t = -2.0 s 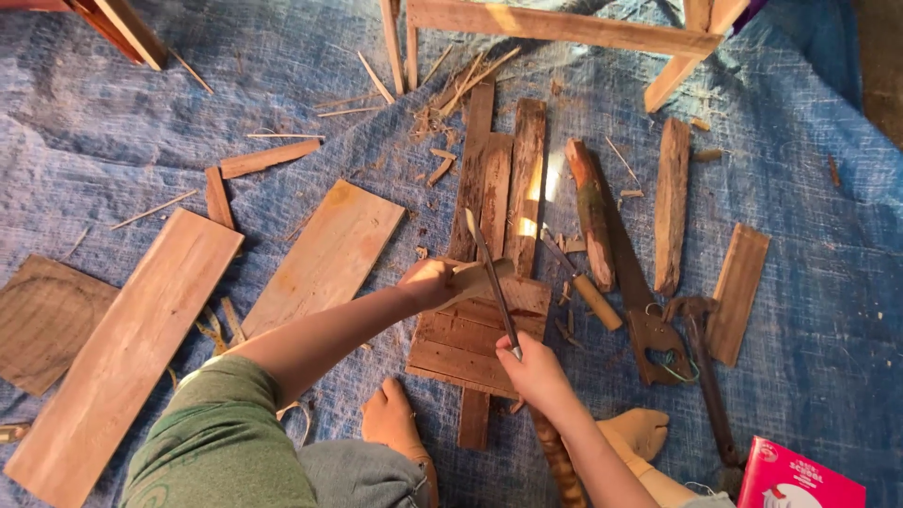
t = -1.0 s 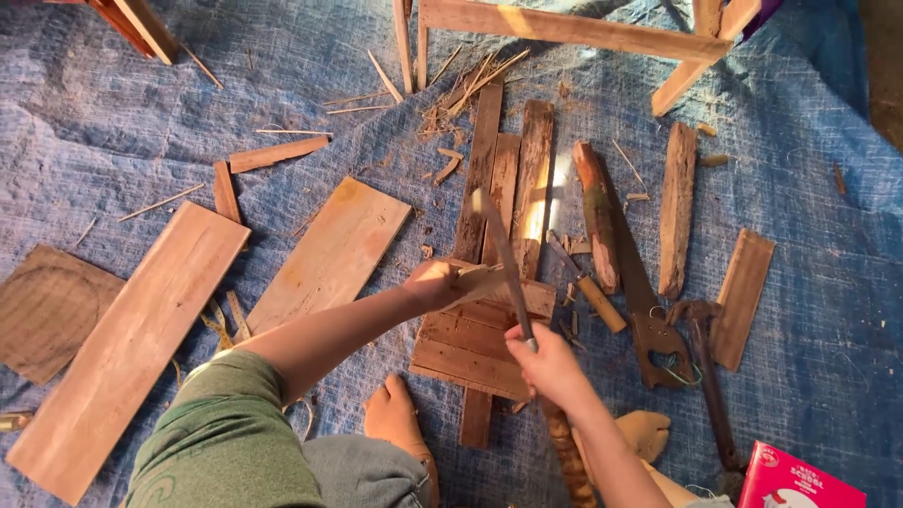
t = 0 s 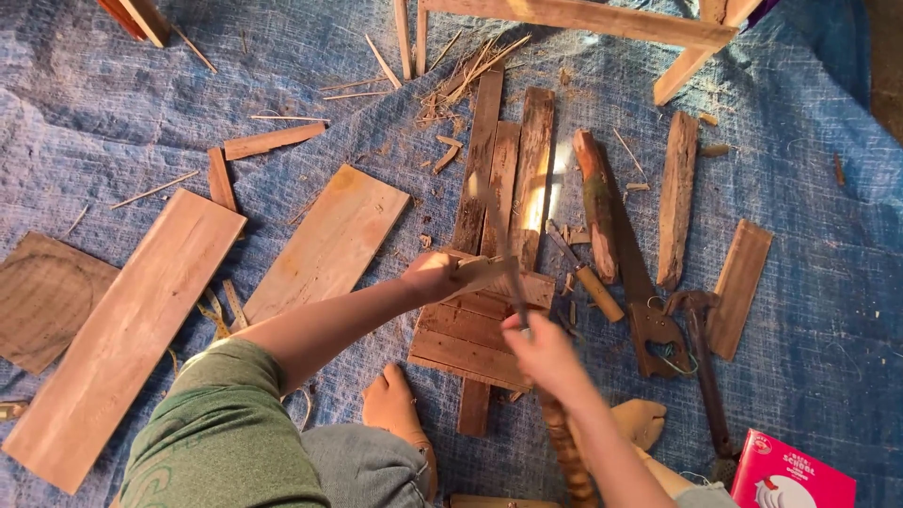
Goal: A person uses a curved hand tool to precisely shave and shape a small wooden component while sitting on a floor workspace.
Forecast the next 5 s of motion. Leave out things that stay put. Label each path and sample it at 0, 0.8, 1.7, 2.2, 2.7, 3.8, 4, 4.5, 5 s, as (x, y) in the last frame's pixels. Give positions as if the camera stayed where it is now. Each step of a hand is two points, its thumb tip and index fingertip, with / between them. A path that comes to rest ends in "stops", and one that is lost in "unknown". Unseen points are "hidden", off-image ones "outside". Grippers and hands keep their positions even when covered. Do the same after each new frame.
curved billhook with wooden handle: (523, 322) (512, 322) (568, 318) (548, 351) stops
small scalloped wooden cutout: (474, 274) (475, 275) (464, 275) (510, 281) (515, 285) (531, 288) (517, 300) (498, 315) (492, 298)
left hand: (464, 280)/(455, 279) (463, 281)/(455, 278) (462, 281)/(450, 279) (507, 292)/(501, 280) (512, 259)/(513, 247) (523, 305)/(524, 239) (544, 307)/(522, 244) (499, 280)/(507, 275) (494, 252)/(497, 253)
right hand: (509, 336)/(503, 332) (511, 335)/(511, 334) (558, 336)/(570, 327) (546, 298)/(550, 284) (540, 304)/(541, 291) (548, 316)/(555, 303) (509, 318)/(516, 296) (538, 317)/(540, 292) (535, 316)/(546, 290)

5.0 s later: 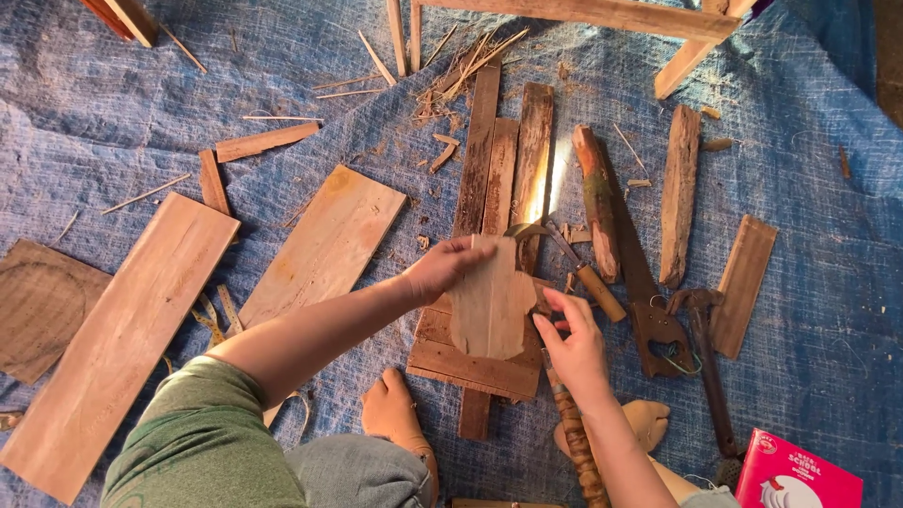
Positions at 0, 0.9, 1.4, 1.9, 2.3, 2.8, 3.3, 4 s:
curved billhook with wooden handle: (547, 353) (547, 353) (547, 353) (547, 353) (547, 353) (552, 350) (593, 386) (605, 391)
small scalloped wooden cutout: (491, 299) (532, 289) (499, 269) (486, 263) (498, 271) (458, 270) (468, 283) (479, 249)
square wooden block: (478, 330) (478, 330) (478, 330) (478, 330) (478, 330) (478, 330) (478, 330) (510, 283)
left hand: (492, 253)/(496, 253) (499, 304)/(504, 290) (472, 287)/(477, 271) (514, 296)/(497, 248) (483, 281)/(487, 267) (443, 291)/(445, 280) (448, 314)/(437, 278) (485, 340)/(496, 294)
right hand: (534, 317)/(545, 290) (554, 320)/(553, 308) (535, 326)/(536, 307) (504, 318)/(507, 294) (475, 351)/(476, 313) (542, 369)/(557, 333) (583, 407)/(576, 402) (590, 409)/(584, 404)

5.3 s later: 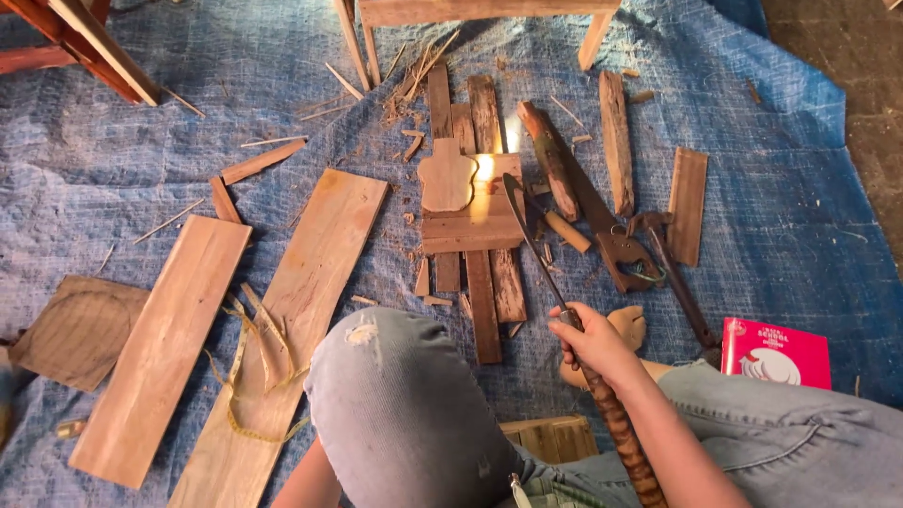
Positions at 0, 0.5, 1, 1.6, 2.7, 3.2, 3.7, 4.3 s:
curved billhook with wooden handle: (563, 305) (559, 321) (567, 286) (542, 245) (517, 257) (516, 256) (502, 226) (493, 230)
small scalloped wooden cutout: (446, 176) (446, 176) (446, 176) (446, 176) (441, 190) (419, 185) (414, 207) (417, 206)
right hand: (554, 326)/(553, 315) (556, 338)/(550, 332) (565, 308)/(558, 308) (540, 276)/(537, 273) (526, 289)/(534, 270) (522, 287)/(533, 270) (514, 256)/(504, 262) (501, 263)/(495, 265)

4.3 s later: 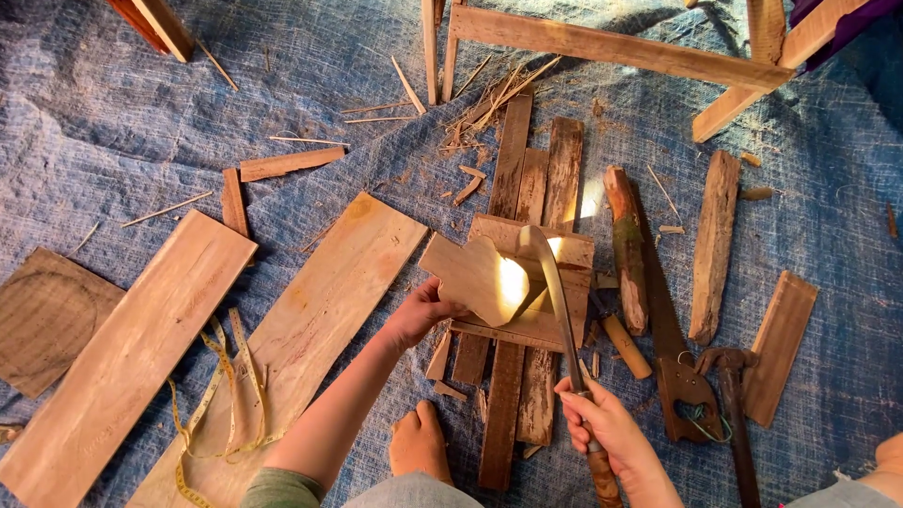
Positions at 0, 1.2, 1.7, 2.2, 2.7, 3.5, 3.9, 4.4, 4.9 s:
curved billhook with wooden handle: (576, 375) (566, 387) (565, 391) (581, 393) (591, 390) (550, 367) (534, 355) (523, 352) (533, 379)
small scalloped wooden cutout: (477, 278) (491, 282) (491, 282) (489, 280) (477, 276) (513, 304) (511, 323) (503, 297) (505, 293)
left hand: (461, 309)/(466, 284) (459, 282)/(472, 271) (456, 301)/(465, 260) (460, 288)/(460, 275) (455, 292)/(458, 264) (486, 311)/(504, 318) (488, 322)/(485, 351) (479, 330)/(480, 302) (465, 314)/(478, 293)
right hand: (566, 395)/(556, 391) (557, 414)/(549, 410) (557, 420)/(549, 414) (570, 419)/(562, 412) (581, 418)/(573, 411) (541, 399)/(530, 367) (521, 370)/(514, 344) (510, 368)/(506, 334) (543, 409)/(533, 398)

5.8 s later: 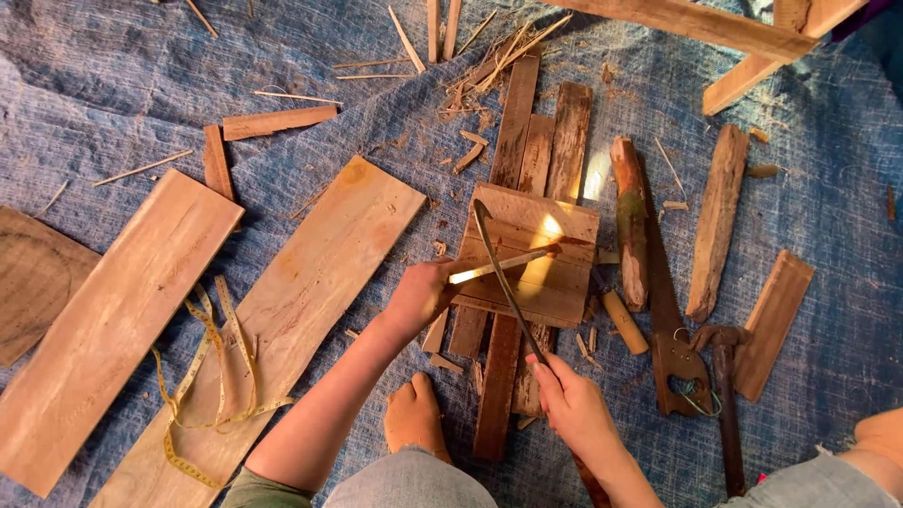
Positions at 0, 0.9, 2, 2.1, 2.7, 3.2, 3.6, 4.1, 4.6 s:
curved billhook with wooden handle: (532, 344) (562, 323) (534, 371) (536, 372) (538, 358) (540, 345) (531, 348) (527, 368) (534, 363)
small scalloped wooden cutout: (501, 264) (531, 281) (490, 260) (491, 261) (515, 289) (516, 314) (520, 304) (517, 289) (518, 288)
left hand: (463, 278)/(473, 261) (495, 301)/(510, 278) (458, 270)/(463, 247) (460, 270)/(466, 245) (479, 304)/(497, 281) (489, 322)/(486, 314) (507, 362)/(506, 305) (480, 320)/(486, 301) (471, 314)/(490, 291)
right hand: (540, 367)/(526, 358) (571, 320)/(557, 341) (544, 415)/(547, 378) (546, 415)/(548, 381) (547, 398)/(536, 355) (538, 362)/(530, 325) (527, 363)/(525, 320) (529, 389)/(525, 396) (538, 384)/(531, 398)

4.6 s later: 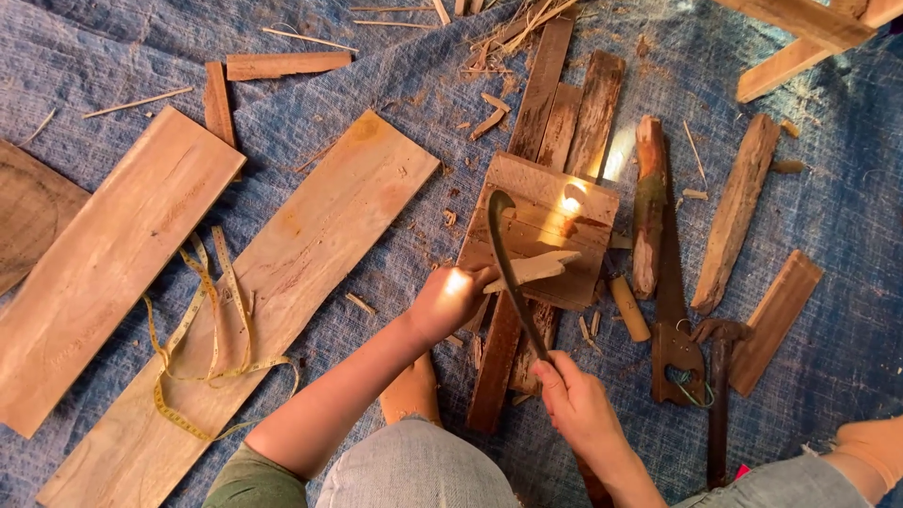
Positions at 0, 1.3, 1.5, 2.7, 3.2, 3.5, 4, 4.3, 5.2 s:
curved billhook with wooden handle: (538, 346) (534, 342) (536, 329) (543, 330) (544, 337) (548, 334) (550, 327) (545, 336) (544, 338)
left hand: (477, 292)/(499, 270) (484, 290)/(504, 273) (484, 286)/(506, 269) (489, 287)/(507, 267) (495, 287)/(506, 276) (494, 289)/(510, 269) (494, 289)/(503, 276) (492, 289)/(489, 295) (492, 286)/(489, 294)
right hand: (540, 367)/(531, 380) (537, 362)/(530, 376) (540, 359)/(533, 372) (543, 346)/(539, 362) (547, 357)/(543, 367) (550, 350)/(544, 365) (548, 343)/(547, 356) (541, 349)/(544, 357) (549, 356)/(538, 367)

